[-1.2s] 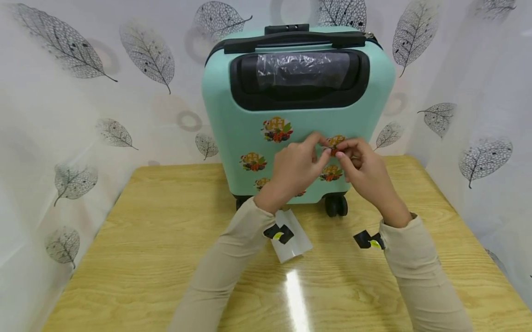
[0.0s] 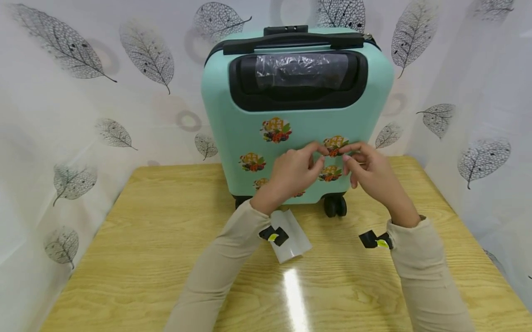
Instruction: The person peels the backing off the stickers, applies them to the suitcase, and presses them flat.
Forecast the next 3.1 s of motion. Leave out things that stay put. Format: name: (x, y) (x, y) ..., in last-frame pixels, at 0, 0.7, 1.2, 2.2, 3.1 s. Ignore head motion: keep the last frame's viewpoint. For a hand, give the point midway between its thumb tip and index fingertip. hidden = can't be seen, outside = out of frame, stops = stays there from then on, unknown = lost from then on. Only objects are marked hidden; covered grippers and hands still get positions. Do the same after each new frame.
left hand: (327, 156) (330, 165) (335, 145) (328, 152) (326, 168)
right hand: (340, 154) (336, 164) (341, 146) (345, 152) (335, 170)

